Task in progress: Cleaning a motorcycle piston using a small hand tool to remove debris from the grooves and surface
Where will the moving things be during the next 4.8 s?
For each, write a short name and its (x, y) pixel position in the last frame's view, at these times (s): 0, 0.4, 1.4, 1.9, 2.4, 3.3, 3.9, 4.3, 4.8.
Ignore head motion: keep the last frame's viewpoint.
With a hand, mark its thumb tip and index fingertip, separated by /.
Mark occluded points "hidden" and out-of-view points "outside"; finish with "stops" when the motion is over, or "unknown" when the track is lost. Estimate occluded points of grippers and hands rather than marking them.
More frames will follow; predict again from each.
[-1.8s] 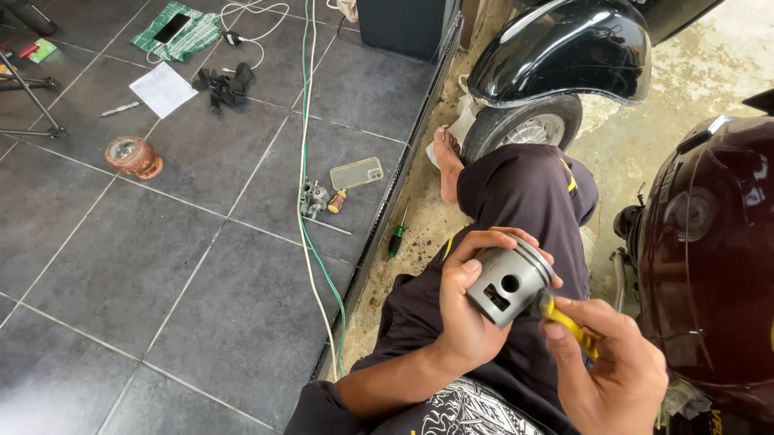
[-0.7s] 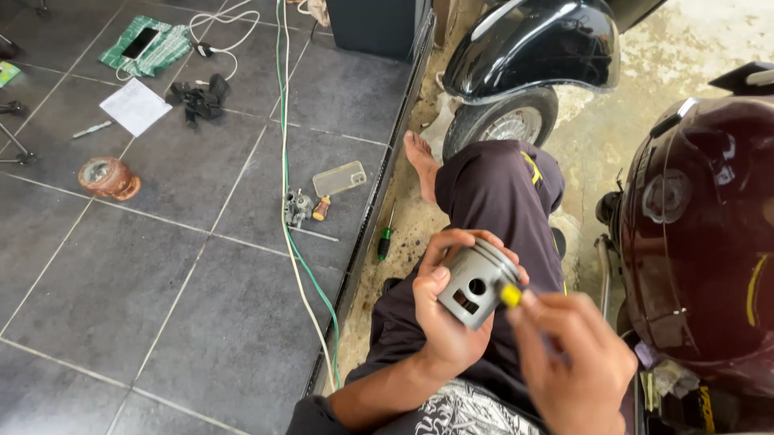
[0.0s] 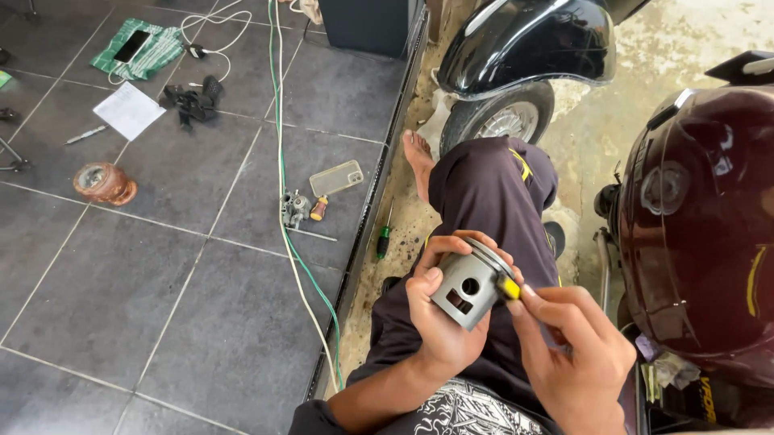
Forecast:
gray metal piston: (470, 283) (469, 279) (471, 278) (478, 274) (481, 275) (503, 268) (488, 260) (480, 261) (474, 258)
small yellow wire brush: (525, 298) (518, 302) (525, 292) (728, 229) (654, 251) (547, 282) (513, 305) (504, 308) (500, 302)
left hand: (440, 274)/(470, 259) (440, 273)/(470, 259) (441, 271)/(469, 256) (445, 264)/(474, 247) (447, 261)/(478, 248) (472, 257)/(500, 244) (452, 242)/(482, 228) (445, 240)/(475, 226) (440, 237)/(469, 219)
right hand: (513, 301)/(528, 309) (497, 316)/(511, 317) (515, 295)/(527, 304) (713, 236)/(710, 247) outside (528, 301)/(542, 292) (521, 302)/(528, 294) (504, 306)/(514, 299) (507, 299)/(516, 294)

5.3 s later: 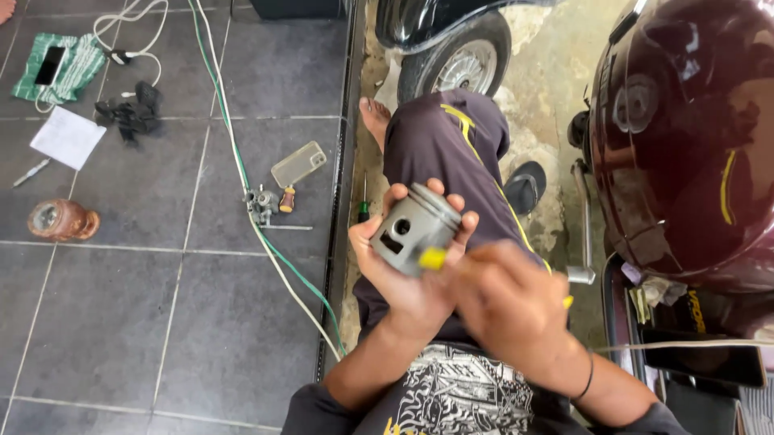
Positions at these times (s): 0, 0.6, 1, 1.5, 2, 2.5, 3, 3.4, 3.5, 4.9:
gray metal piston: (415, 230) (412, 239) (406, 240) (409, 245) (414, 252) (411, 253) (419, 249) (420, 254) (424, 261) (418, 244)
small yellow wire brush: (452, 263) (445, 274) (452, 259) (457, 262) (467, 261) (462, 269) (476, 258) (454, 295) (475, 282) (459, 275)
left hand: (378, 220)/(401, 197) (374, 231)/(399, 209) (368, 233)/(394, 212) (369, 238)/(394, 213) (372, 246)/(398, 223) (369, 245)/(395, 220) (376, 247)/(402, 222) (378, 246)/(406, 223) (378, 250)/(408, 228) (375, 233)/(401, 210)
right hand: (452, 268)/(459, 264) (438, 284)/(448, 274) (442, 276)/(456, 272) (445, 280)/(455, 273) (456, 285)/(465, 280) (450, 285)/(461, 280) (463, 283)/(473, 275) (457, 296)/(465, 287) (462, 297)/(471, 287) (443, 290)/(454, 279)

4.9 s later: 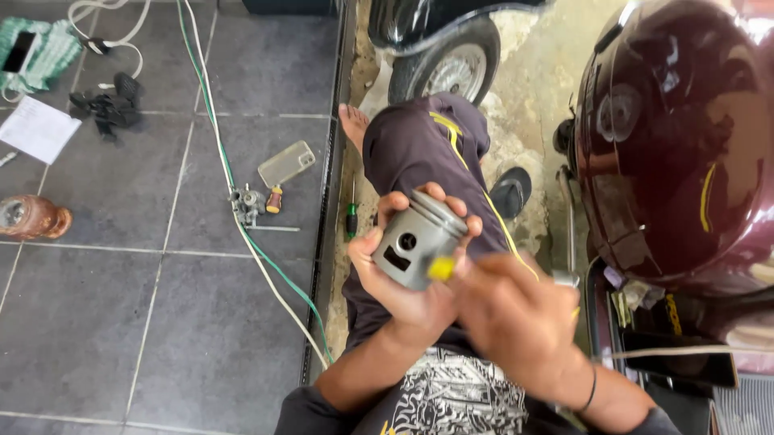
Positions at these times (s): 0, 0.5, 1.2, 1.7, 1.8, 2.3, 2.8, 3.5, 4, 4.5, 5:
small yellow wire brush: (460, 272) (456, 294) (490, 284) (480, 275) (500, 237) (490, 256) (490, 268) (496, 270) (486, 283) (483, 282) (477, 283)
right hand: (444, 286)/(455, 276) (442, 294)/(454, 280) (466, 270)/(459, 281) (469, 263)/(468, 274) (472, 255)/(469, 262) (470, 256)/(459, 267) (473, 255)/(462, 267) (480, 258)/(466, 271) (465, 268)/(458, 276) stops

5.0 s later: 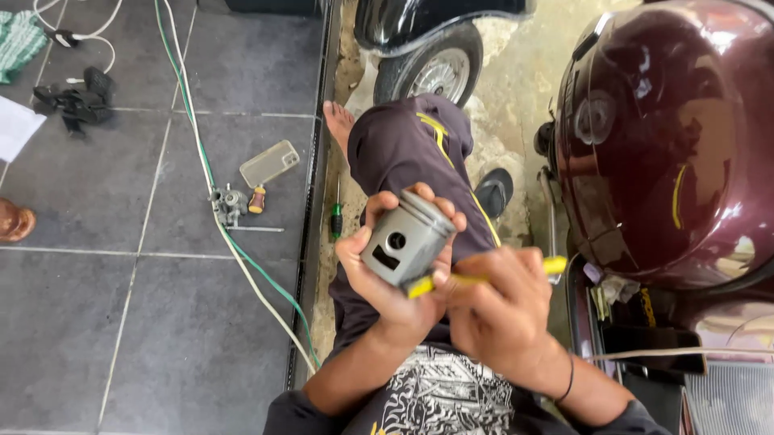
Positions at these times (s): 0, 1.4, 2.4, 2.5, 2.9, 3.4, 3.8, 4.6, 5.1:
small yellow wire brush: (470, 279) (448, 278) (453, 256) (443, 274) (439, 287) (435, 289) (456, 254) (454, 259) (441, 277)
left hand: (364, 230)/(395, 203) (357, 233)/(387, 207) (354, 234)/(384, 207) (353, 237)/(383, 212) (359, 239)/(388, 213) (359, 234)/(387, 208) (357, 233)/(387, 207) (356, 236)/(385, 210) (354, 241)/(384, 216)
right hand: (462, 265)/(453, 275) (434, 278)/(444, 278) (439, 268)/(455, 266) (434, 276)/(447, 273) (446, 278)/(447, 275) (439, 284)/(443, 278) (442, 269)/(456, 269) (440, 271)/(453, 268) (440, 280)/(451, 274)

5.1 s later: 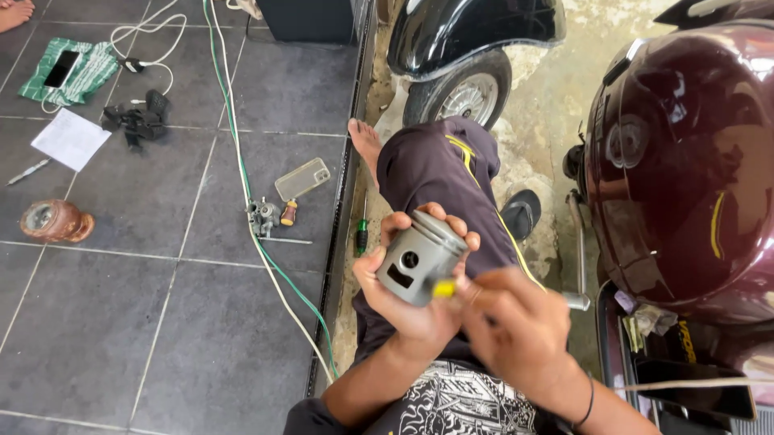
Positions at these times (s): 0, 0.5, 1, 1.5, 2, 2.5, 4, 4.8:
small yellow wire brush: (461, 291) (449, 312) (460, 293) (476, 274) (471, 280) (476, 272) (456, 313) (458, 303)
right hand: (460, 294)/(471, 288) (448, 312)/(455, 304) (452, 300)/(460, 293) (462, 293)/(473, 287) (457, 298)/(469, 294) (462, 289)/(472, 284) (453, 309)/(460, 303) (455, 300)/(464, 291)

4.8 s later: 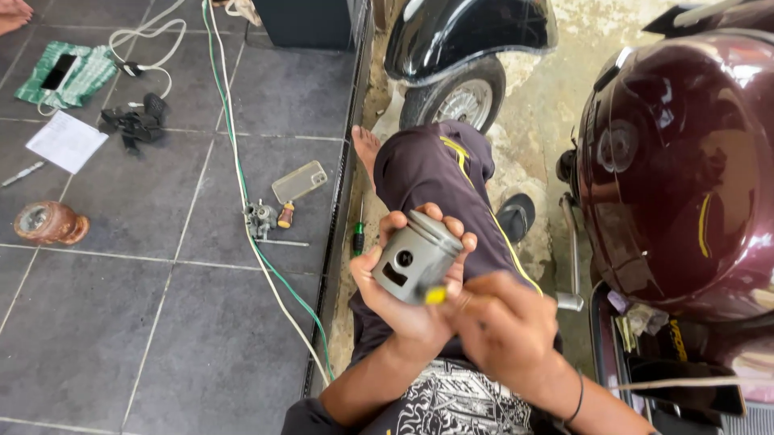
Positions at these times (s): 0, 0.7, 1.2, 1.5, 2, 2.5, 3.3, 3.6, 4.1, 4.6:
gray metal piston: (416, 257) (416, 250) (416, 255) (428, 254) (469, 266) (476, 263) (458, 264) (457, 266) (456, 272) (430, 258)
small yellow wire brush: (455, 297) (450, 289) (452, 290) (495, 273) (510, 291) (532, 268) (514, 281) (512, 285) (502, 300) (521, 262)
left hand: (374, 250)/(404, 226) (380, 240)/(401, 215) (376, 247)/(401, 223) (390, 244)/(418, 221) (426, 256)/(462, 225) (500, 313)/(464, 220) (477, 293)/(460, 214) (482, 295)/(456, 217) (488, 318)/(460, 221) (460, 276)/(421, 212)
right hand: (452, 294)/(461, 285) (447, 283)/(457, 284) (445, 289)/(456, 288) (476, 277)/(489, 255) (481, 301)/(488, 225) (511, 270)/(492, 220) (476, 280)/(471, 225) (472, 284)/(475, 223) (471, 326)/(466, 224) (528, 278)/(520, 241)

